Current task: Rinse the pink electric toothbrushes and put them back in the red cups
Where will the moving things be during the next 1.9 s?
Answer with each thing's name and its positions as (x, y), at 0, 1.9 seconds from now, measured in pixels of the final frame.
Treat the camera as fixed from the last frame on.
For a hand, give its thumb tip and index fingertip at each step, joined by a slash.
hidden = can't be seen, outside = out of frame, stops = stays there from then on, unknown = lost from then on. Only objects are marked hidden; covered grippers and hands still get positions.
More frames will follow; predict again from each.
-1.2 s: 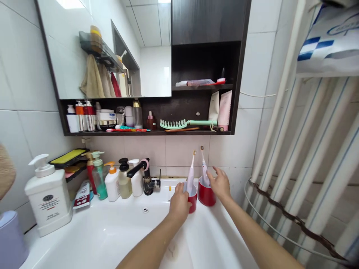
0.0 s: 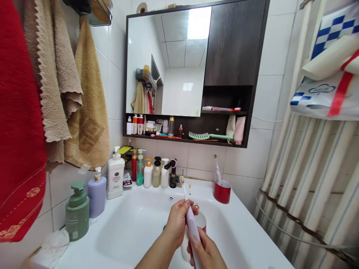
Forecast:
pink electric toothbrush: (192, 223) (215, 237)
left hand: (191, 200)/(193, 205) (211, 237)/(212, 244)
right hand: (190, 229)/(186, 223) (218, 204)/(215, 206)

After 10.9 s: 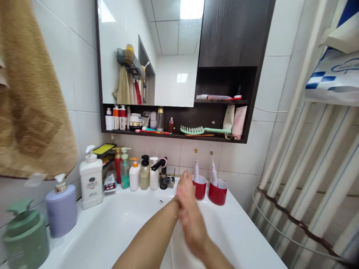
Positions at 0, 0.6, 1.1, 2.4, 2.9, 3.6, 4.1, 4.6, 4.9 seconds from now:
pink cartoon electric toothbrush: (214, 174) (214, 174) (214, 174) (214, 174) (214, 174) (233, 204) (191, 226) (167, 233) outside
red cup: (218, 192) (218, 192) (218, 192) (218, 192) (217, 193) (221, 226) (188, 265) (186, 264) outside
left hand: (192, 186)/(192, 175) (175, 185)/(176, 180) (171, 190)/(170, 181) (180, 172)/(194, 209) (185, 236)/(191, 263) (197, 228)/(199, 230) (194, 232)/(195, 227) (173, 222)/(171, 214) (162, 215)/(167, 216)
right hand: (178, 218)/(175, 197) outside/(148, 239) (172, 241)/(176, 212) (225, 183)/(216, 214) (212, 188)/(213, 195) (225, 227)/(225, 227) (194, 260)/(190, 252) (187, 251)/(186, 239) (168, 266)/outside

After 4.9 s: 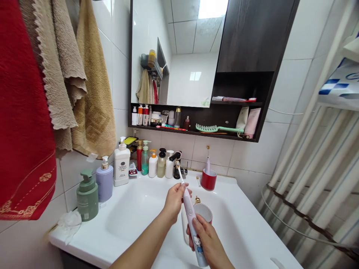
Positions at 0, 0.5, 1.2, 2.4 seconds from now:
pink cartoon electric toothbrush: (191, 217) (192, 218) (192, 219) (216, 223)
left hand: (187, 186)/(190, 188) (184, 185)/(186, 189) (181, 185)/(183, 188) (195, 219)/(211, 246)
right hand: (192, 216)/(187, 220) (192, 224)/(187, 228) (190, 224)/(186, 230) (207, 194)/(202, 194)

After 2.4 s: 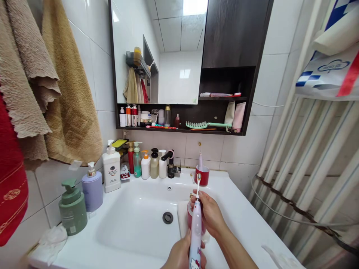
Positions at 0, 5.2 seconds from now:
pink cartoon electric toothbrush: (196, 230) (197, 219)
left hand: (187, 219)/(204, 245) (194, 227)/(200, 240)
right hand: (198, 192)/(193, 193) (199, 191)/(198, 201)

